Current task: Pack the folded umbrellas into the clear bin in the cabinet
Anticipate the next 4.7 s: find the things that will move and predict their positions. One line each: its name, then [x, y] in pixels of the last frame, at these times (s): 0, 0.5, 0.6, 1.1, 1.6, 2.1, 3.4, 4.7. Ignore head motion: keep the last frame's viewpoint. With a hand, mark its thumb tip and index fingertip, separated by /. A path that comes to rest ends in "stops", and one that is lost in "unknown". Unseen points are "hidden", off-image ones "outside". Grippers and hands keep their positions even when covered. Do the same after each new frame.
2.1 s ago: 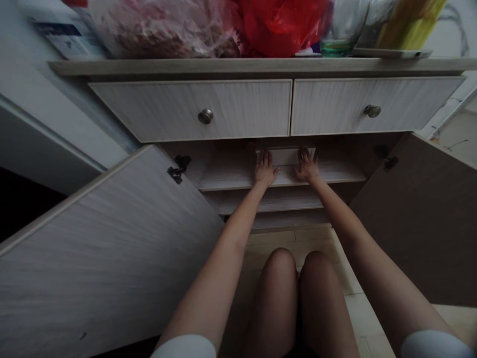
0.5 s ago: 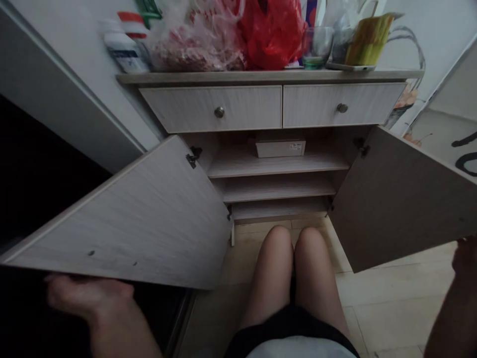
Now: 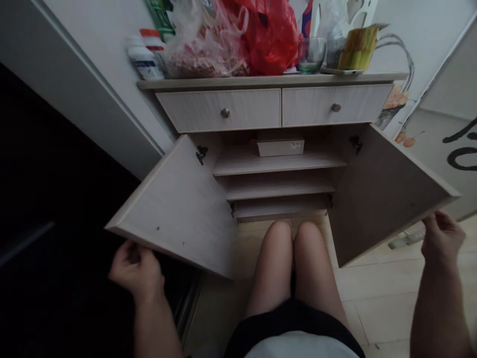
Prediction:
light wood cabinet door: [183, 214] [217, 195] [225, 190] [237, 181] [240, 175] stops
light wood cabinet door: [380, 191] [353, 185] [349, 181] [326, 173] [322, 170] stops
left hand: [146, 241]/[138, 241] [216, 214]/[212, 211] [229, 207]/[225, 204] [266, 177]/[265, 176] [275, 163]/[275, 162] [277, 156]/[277, 155] [249, 168]/[250, 154] [277, 161]/[278, 159]
right hand: [420, 209]/[424, 210] [369, 202]/[368, 199] [357, 198]/[356, 196] [307, 172]/[308, 173] [292, 156]/[293, 160] [288, 151]/[289, 154] [309, 166]/[309, 146] [288, 157]/[288, 155]

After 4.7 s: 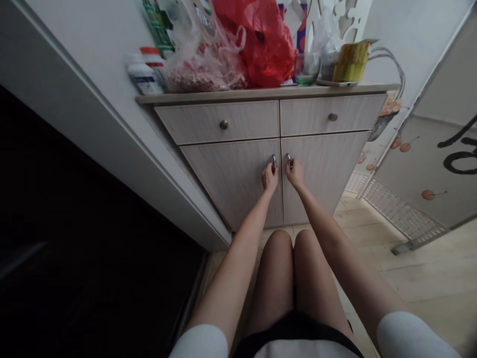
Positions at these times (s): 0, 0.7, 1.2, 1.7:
light wood cabinet door: [240, 183] [232, 200] [196, 223] [173, 227]
light wood cabinet door: [320, 176] [335, 187] [362, 199] [388, 201]
left hand: [276, 170]/[277, 168] [253, 211]/[252, 207] [179, 254]/[171, 247] [139, 264]/[135, 259]
right hand: [287, 165]/[287, 163] [322, 196]/[321, 192] [386, 219]/[384, 213] [430, 219]/[431, 220]

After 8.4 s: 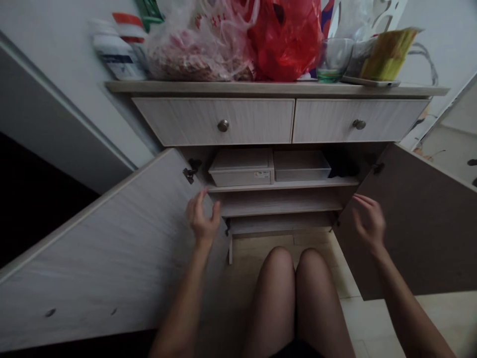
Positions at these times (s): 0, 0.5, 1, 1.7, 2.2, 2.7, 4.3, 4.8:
light wood cabinet door: [119, 254] [144, 241] [206, 229] [240, 198] [241, 192] [240, 191] [240, 198] [240, 198]
light wood cabinet door: [414, 224] [394, 218] [377, 213] [333, 196] [333, 190] [332, 190] [335, 196] [335, 196]
left hand: [215, 207]/[200, 189] [113, 305]/[104, 257] [180, 287]/[188, 270] [283, 197]/[281, 199] [285, 182]/[283, 186] [285, 179]/[283, 183] unknown

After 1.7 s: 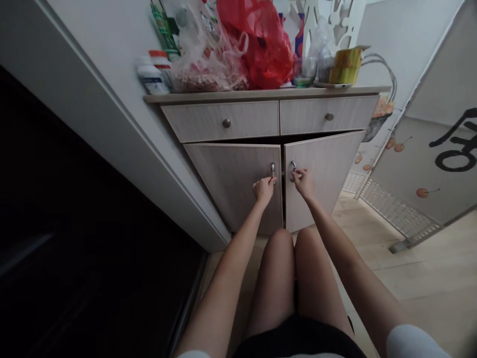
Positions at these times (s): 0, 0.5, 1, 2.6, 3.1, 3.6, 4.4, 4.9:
light wood cabinet door: [240, 186] [241, 181] [240, 181] [240, 184] [240, 184] [240, 182] [238, 190] [221, 207]
light wood cabinet door: [319, 180] [319, 176] [319, 176] [318, 177] [318, 177] [318, 177] [326, 181] [345, 187]
left hand: [275, 178]/[274, 182] [276, 168]/[275, 173] [276, 166]/[275, 171] unknown
right hand: [293, 172]/[293, 174] [286, 164]/[287, 166] [286, 162]/[286, 163] unknown

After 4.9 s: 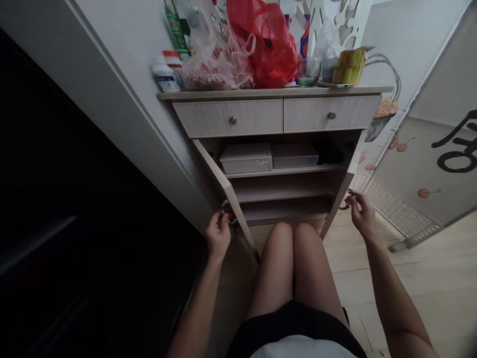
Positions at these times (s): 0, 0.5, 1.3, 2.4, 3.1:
light wood cabinet door: [226, 199] [188, 212] [172, 202] stops
light wood cabinet door: [344, 184] [371, 194] [389, 190] stops
clear plastic bin: [294, 155] [294, 155] [294, 155] [297, 157] [295, 187]
left hand: [225, 214]/[225, 212] [158, 233]/[156, 235] [193, 213]/[188, 201] [275, 160]/[278, 164] [268, 200]/[269, 200]
right hand: [351, 197]/[348, 194] [402, 209]/[405, 207] [444, 204]/[442, 197] [321, 158]/[320, 161] [328, 198]/[326, 202]

